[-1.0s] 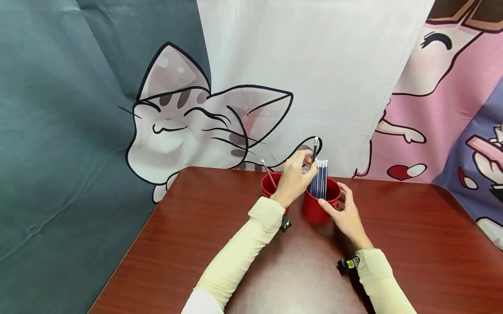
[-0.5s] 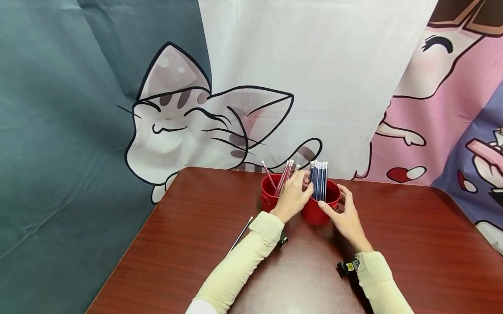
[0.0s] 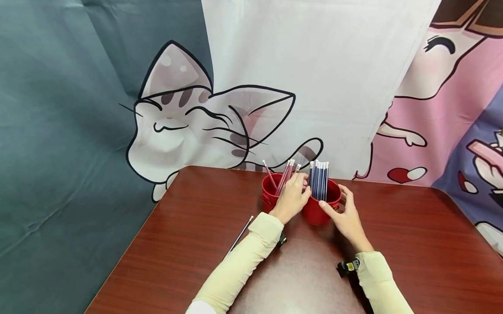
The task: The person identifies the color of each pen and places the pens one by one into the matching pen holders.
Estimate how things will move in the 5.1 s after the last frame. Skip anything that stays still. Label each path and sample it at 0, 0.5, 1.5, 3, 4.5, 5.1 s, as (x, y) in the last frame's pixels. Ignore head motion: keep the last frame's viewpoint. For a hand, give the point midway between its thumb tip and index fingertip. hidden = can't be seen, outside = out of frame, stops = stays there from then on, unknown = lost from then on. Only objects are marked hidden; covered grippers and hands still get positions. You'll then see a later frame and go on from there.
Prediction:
pink pencil: hidden hidden (254, 241) (280, 254) (296, 170) (289, 168)
left hand: (308, 182) (295, 186) (269, 188) stops
right hand: (331, 194) (332, 195) (332, 193) (275, 234) (300, 154) (291, 154)

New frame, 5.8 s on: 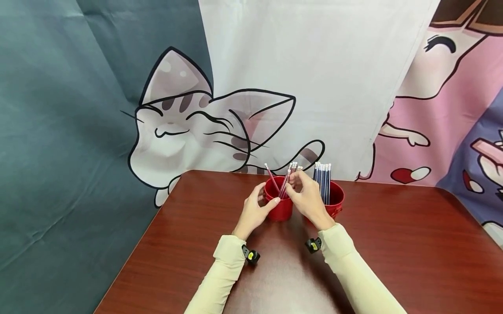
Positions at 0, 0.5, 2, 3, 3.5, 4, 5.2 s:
dark blue pencil: hidden hidden hidden (240, 247) (239, 252) (258, 240) (308, 168)
left hand: (272, 190) (272, 192) (268, 195) (245, 240) (244, 242) (266, 227) (308, 155)
right hand: (289, 182) (295, 184) (331, 194) stops

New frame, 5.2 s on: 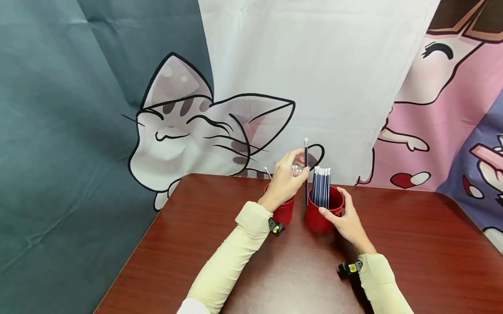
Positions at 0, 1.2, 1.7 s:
dark blue pencil: (307, 172) (315, 188) (316, 190)
left hand: (307, 159) (315, 181) (316, 186)

